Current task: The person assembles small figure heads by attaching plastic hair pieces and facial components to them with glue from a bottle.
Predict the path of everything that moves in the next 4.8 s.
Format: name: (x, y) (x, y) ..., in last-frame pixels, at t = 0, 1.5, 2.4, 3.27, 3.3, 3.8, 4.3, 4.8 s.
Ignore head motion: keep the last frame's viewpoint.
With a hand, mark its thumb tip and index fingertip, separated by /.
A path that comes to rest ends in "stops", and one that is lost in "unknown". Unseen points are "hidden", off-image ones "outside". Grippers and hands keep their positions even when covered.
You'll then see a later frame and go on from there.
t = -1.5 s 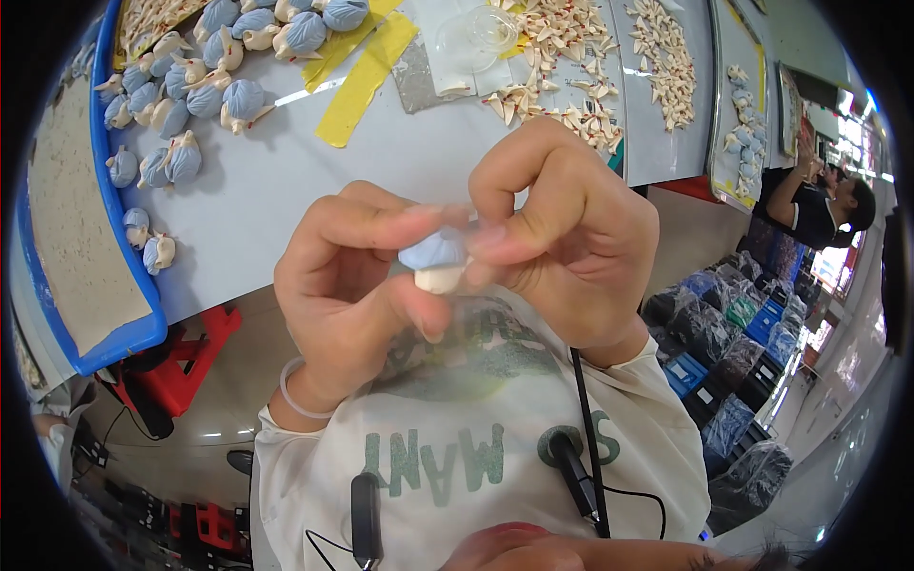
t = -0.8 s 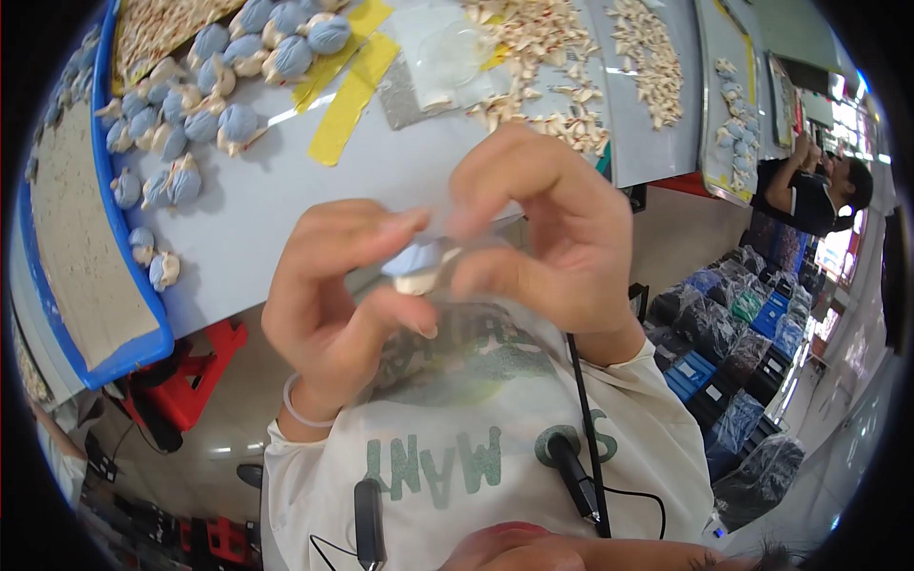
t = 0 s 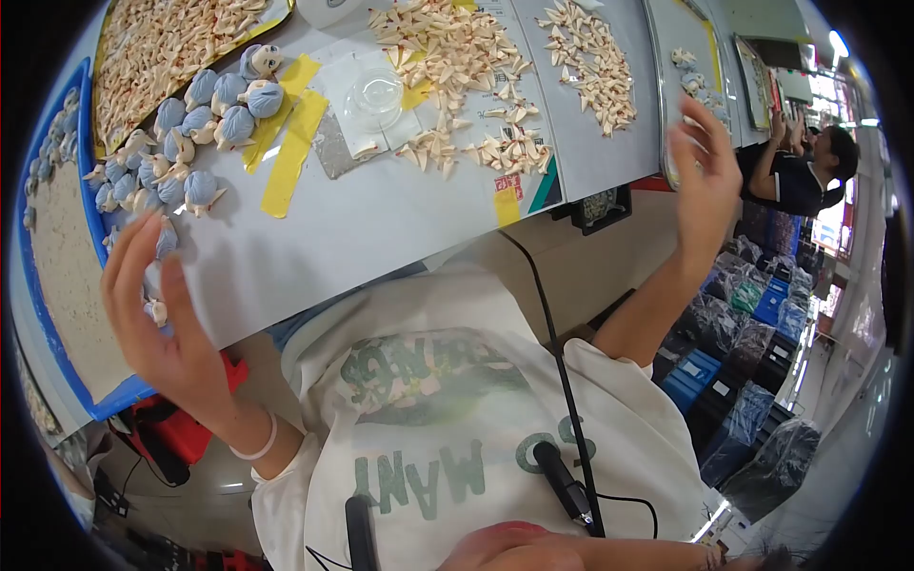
blue-haired figure head: (201, 191) (270, 257) (256, 263) (302, 280) (306, 283) (345, 313) (347, 321) (355, 312)
small cream pointed ear piece: hidden (533, 101) (396, 90) (357, 265) (358, 271) (368, 302) (370, 314) (376, 298)
left hand: (172, 257)/(159, 229) (275, 297)/(261, 215) (270, 311)/(268, 234) (327, 331)/(292, 246) (334, 333)/(295, 248) (382, 354)/(331, 284) (382, 364)/(333, 283) (392, 343)/(339, 284)
right hand: (665, 131)/(683, 100) (538, 103)/(537, 81) (423, 83)/(398, 66) (362, 294)/(372, 235) (361, 297)/(372, 239) (357, 330)/(385, 292) (367, 331)/(382, 284) (378, 313)/(394, 281)

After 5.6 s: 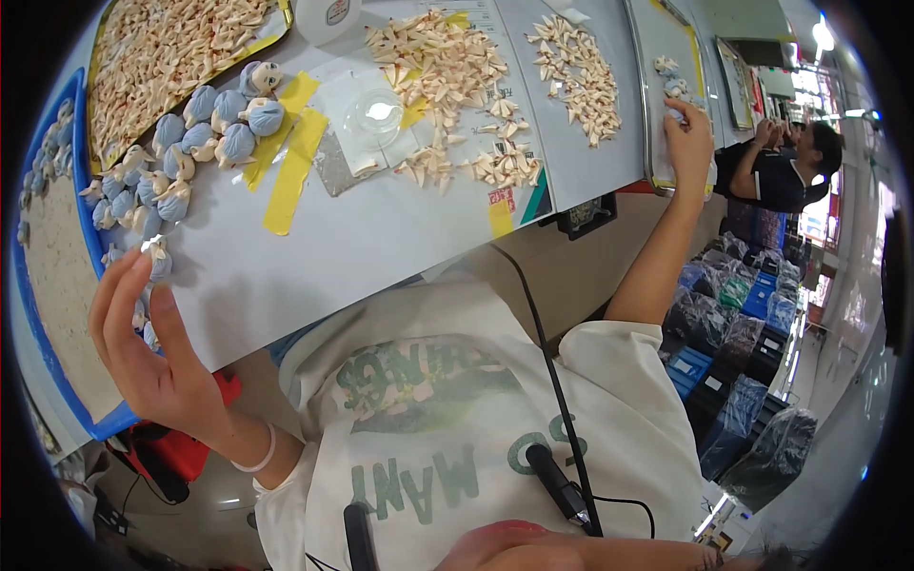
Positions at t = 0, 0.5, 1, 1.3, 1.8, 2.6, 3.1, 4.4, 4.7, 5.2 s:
blue-haired figure head: (173, 201) (171, 201) (170, 201) (168, 205) (246, 290) (303, 281) (339, 300) hidden hidden hidden
blue-haired figure head: (234, 144) (234, 144) (234, 144) (234, 144) (234, 144) (234, 144) (234, 144) (240, 186) (224, 223) (308, 263)
small cream pointed ear piece: hidden hidden (472, 68) (481, 94) (408, 96) (385, 103) (363, 284) hidden hidden hidden
left hand: (155, 283)/(141, 254) (211, 191)/(204, 152) (195, 190)/(171, 172) (187, 187)/(160, 169) (288, 321)/(230, 278) (308, 329)/(297, 240) (376, 362)/(326, 273) (253, 194)/(237, 159) (250, 223)/(223, 201) (333, 294)/(305, 237)
right hand: (669, 117)/(671, 102) (461, 102)/(451, 86) (485, 81)/(475, 71) (500, 95)/(489, 83) (426, 87)/(418, 67) (404, 103)/(395, 75) (364, 314)/(379, 269) (661, 116)/(683, 99) (495, 102)/(487, 83) (520, 80)/(526, 72)

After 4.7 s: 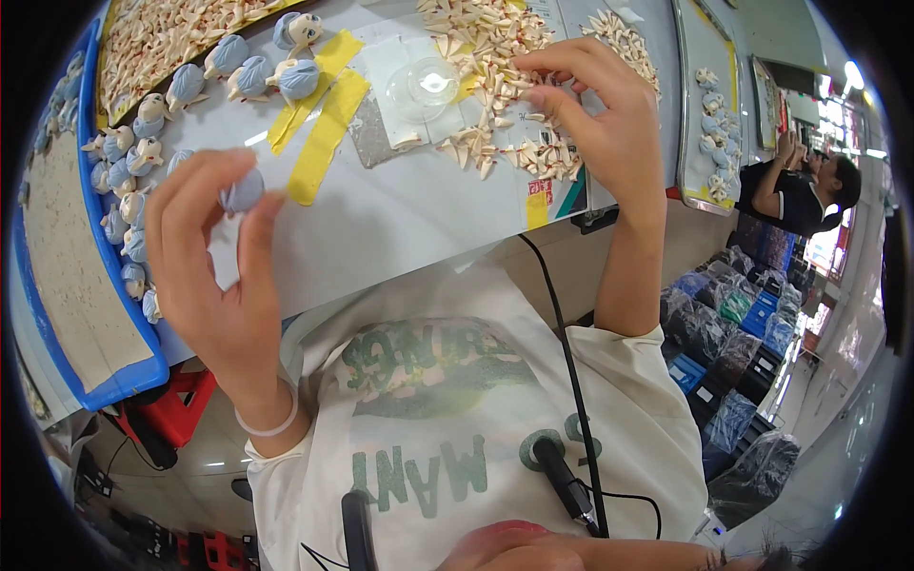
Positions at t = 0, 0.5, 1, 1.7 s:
blue-haired figure head: (241, 190) (340, 244) (315, 241) (280, 250)
small cream pointed ear piece: hidden (581, 66) (556, 109) (523, 65)
left hand: (272, 192)/(243, 165) (365, 281)/(335, 213) (351, 287)/(317, 203) (252, 289)/(283, 202)
right hand: (548, 90)/(542, 69) (582, 71)/(589, 64) (578, 109)/(577, 84) (537, 65)/(535, 44)

